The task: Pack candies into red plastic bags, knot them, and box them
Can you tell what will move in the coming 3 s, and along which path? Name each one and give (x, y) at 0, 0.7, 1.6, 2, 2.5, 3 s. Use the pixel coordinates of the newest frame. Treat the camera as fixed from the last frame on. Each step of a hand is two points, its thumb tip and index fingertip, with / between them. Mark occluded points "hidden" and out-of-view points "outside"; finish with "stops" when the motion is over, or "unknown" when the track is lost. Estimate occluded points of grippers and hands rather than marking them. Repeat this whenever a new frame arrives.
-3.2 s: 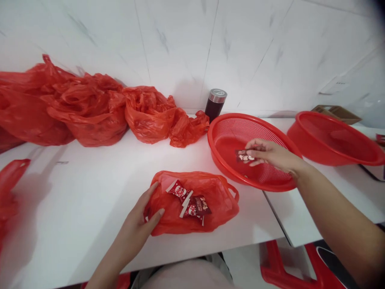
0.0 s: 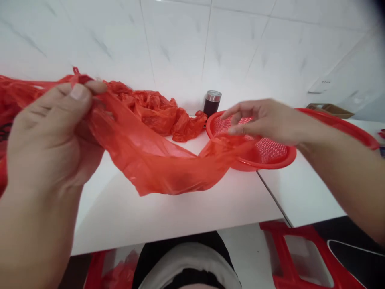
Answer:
red plastic bag with handles: (171, 165) (179, 134) (140, 168) (165, 166) (166, 184) (170, 174)
left hand: (74, 90)/(91, 73) (108, 48)/(106, 64) (154, 93)/(154, 119) (162, 137)/(169, 137) (154, 147)/(178, 133) (128, 166)/(149, 162)
right hand: (229, 125)/(224, 116) (223, 61)/(221, 49) (153, 103)/(154, 95) (169, 108)/(156, 107) (169, 144)/(157, 133) (192, 147)/(185, 151)

